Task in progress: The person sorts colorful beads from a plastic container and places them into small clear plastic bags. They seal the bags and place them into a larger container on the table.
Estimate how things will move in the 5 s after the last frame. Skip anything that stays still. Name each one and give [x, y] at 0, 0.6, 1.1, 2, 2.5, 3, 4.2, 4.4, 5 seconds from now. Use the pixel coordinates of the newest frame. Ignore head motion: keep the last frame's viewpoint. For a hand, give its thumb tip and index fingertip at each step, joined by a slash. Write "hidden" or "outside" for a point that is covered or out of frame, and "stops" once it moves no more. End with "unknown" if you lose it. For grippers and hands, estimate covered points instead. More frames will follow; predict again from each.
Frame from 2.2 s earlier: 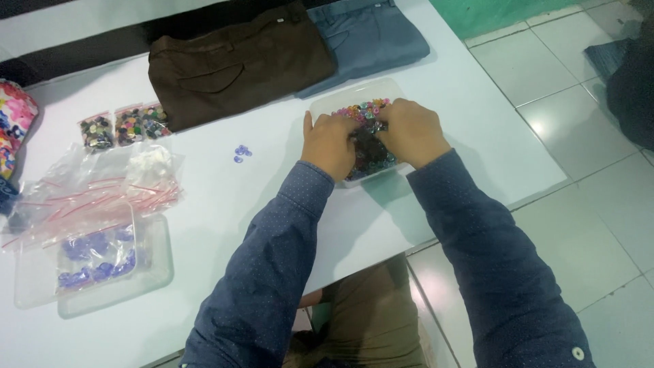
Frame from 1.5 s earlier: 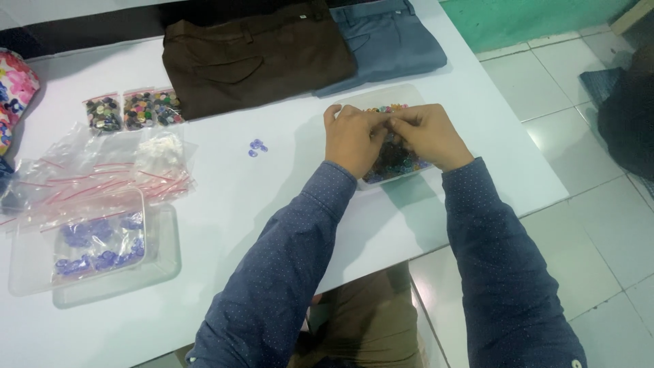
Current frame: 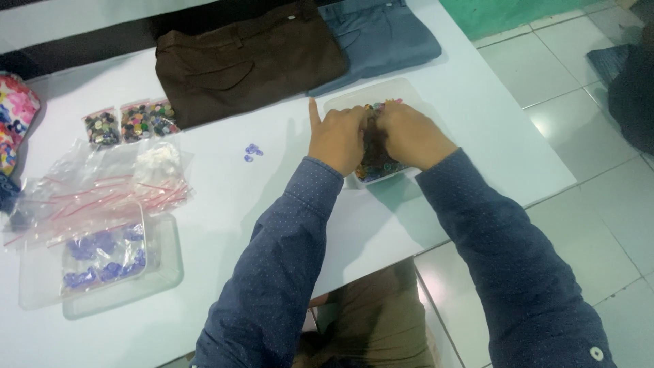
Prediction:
left hand: [358, 134]/[361, 132] [353, 135]/[361, 133] [358, 131]/[363, 126] [357, 120]/[359, 109] [271, 141]/[272, 131] [238, 167]/[240, 160] [236, 157]/[236, 155] [235, 155]/[235, 155] [238, 162]/[238, 159]
right hand: [388, 135]/[378, 125] [381, 130]/[372, 120] [382, 124]/[376, 116] [363, 121]/[361, 109] [278, 138]/[270, 129] [255, 162]/[248, 156] [251, 146]/[247, 145] [256, 145]/[253, 143] [259, 157]/[256, 154]

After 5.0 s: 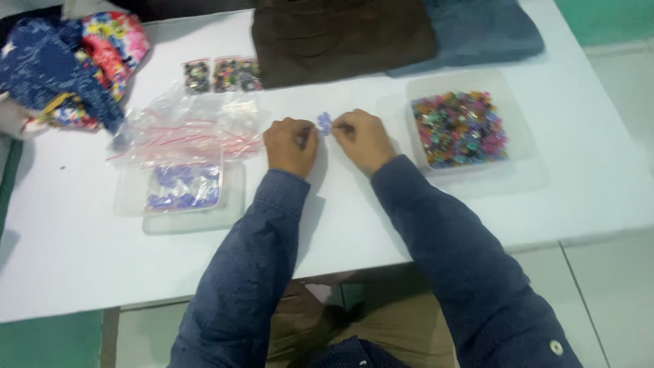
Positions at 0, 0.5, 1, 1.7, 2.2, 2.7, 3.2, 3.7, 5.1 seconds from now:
left hand: [313, 131]/[312, 128] [429, 127]/[443, 113] [462, 121]/[464, 117] [428, 122]/[434, 120] [429, 120]/[437, 120] [451, 116]/[449, 113] [444, 119]/[449, 120] [440, 121]/[452, 119] [458, 107]/[465, 101]
right hand: [335, 129]/[332, 126] [465, 114]/[457, 111] [507, 130]/[495, 119] [451, 130]/[443, 117] [486, 110]/[476, 97] [464, 110]/[456, 95] [483, 113]/[473, 107] [482, 117]/[470, 104] [467, 112]/[464, 103]

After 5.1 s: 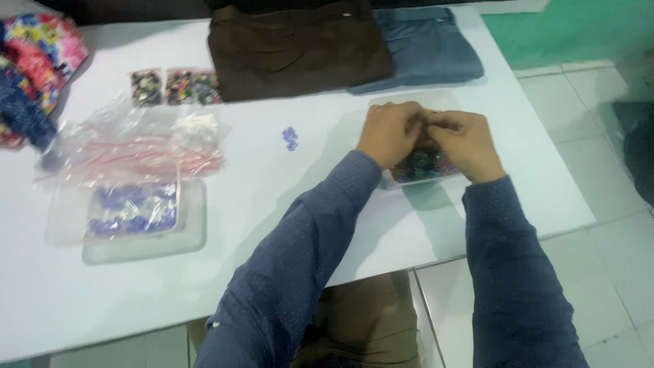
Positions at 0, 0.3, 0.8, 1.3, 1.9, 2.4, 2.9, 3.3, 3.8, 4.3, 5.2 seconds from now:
small clear zip bag: hidden hidden hidden hidden hidden hidden hidden hidden [180, 125] [219, 98] [229, 113]
left hand: [417, 124]/[423, 118] [406, 125]/[412, 114] [288, 156]/[292, 149] [285, 156]/[288, 150] [276, 153]/[278, 138] [279, 150]/[278, 135] [257, 155]/[258, 143] [168, 151]/[173, 137] [171, 130]/[165, 111] [235, 111]/[238, 111] [236, 116]/[238, 124]
right hand: [425, 128]/[422, 120] [411, 119]/[410, 109] [308, 148]/[301, 139] [295, 155]/[292, 149] [306, 145]/[293, 135] [302, 142]/[290, 129] [285, 158]/[281, 144] [191, 159]/[197, 137] [192, 135]/[195, 132] [237, 126]/[227, 102] [243, 117]/[233, 118]

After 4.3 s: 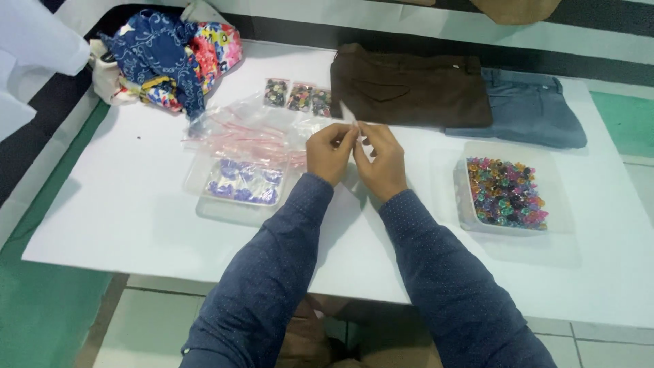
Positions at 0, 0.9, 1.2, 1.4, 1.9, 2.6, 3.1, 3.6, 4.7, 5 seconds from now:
small clear zip bag: [348, 117] [352, 130] [355, 133] [360, 135] [360, 143] [364, 151] stops
left hand: [357, 129]/[358, 130] [357, 134]/[355, 140] [356, 134]/[356, 138] [359, 136]/[360, 141] [356, 149]/[352, 153] [376, 165]/[374, 133] [380, 165]/[376, 133] [377, 156]/[373, 130] [375, 156]/[368, 134] [376, 156]/[369, 134]
right hand: [356, 142]/[354, 121] [362, 136]/[353, 135] [361, 139]/[355, 143] [367, 138]/[361, 142] [371, 137]/[367, 136] [368, 141]/[374, 148] [375, 141]/[377, 138] [396, 145]/[387, 135] [390, 158]/[381, 150] [383, 138]/[381, 130]

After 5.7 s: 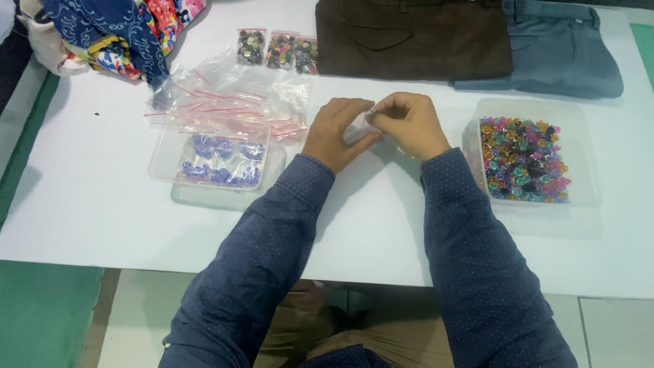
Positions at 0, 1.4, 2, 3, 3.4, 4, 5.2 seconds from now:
small clear zip bag: [358, 126] [347, 126] [346, 124] [350, 112] [350, 115] [348, 111] [353, 118]
bunch of purple beads: [372, 133] [372, 133] [372, 133] [371, 133] [368, 132] [368, 132] [344, 130]
left hand: [377, 134]/[374, 103] [370, 136]/[361, 112] [369, 130]/[362, 105] [366, 119]/[354, 92] [366, 122]/[355, 93] [365, 115]/[352, 87] [375, 123]/[363, 94]
right hand: [372, 117]/[369, 112] [359, 136]/[351, 114] [347, 142]/[350, 128] [377, 141]/[374, 127] [383, 121]/[380, 114] [391, 101]/[387, 95] [371, 96]/[369, 87]

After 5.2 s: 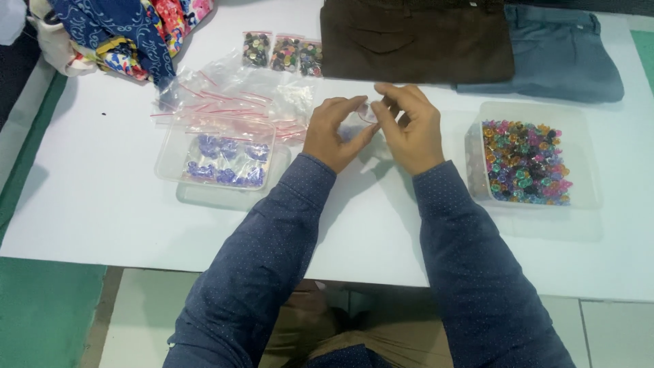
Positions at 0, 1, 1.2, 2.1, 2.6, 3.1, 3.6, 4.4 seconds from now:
small clear zip bag: [357, 121] [354, 116] [358, 119] [370, 131] [370, 136] [375, 130] [368, 132] [379, 129]
bunch of purple beads: [347, 133] [343, 129] [349, 132] [378, 148] [378, 142] [380, 132] [373, 133] [389, 135]
left hand: [378, 126]/[367, 98] [373, 120]/[358, 90] [379, 124]/[365, 93] [363, 119]/[361, 99] [351, 131]/[346, 125] [356, 131]/[350, 132] [350, 130]/[352, 120] [362, 132]/[372, 118]
right hand: [375, 99]/[374, 90] [392, 100]/[388, 94] [378, 103]/[375, 91] [369, 131]/[365, 119] [391, 119]/[388, 117] [392, 122]/[387, 113] [383, 137]/[374, 133] [381, 140]/[377, 114]

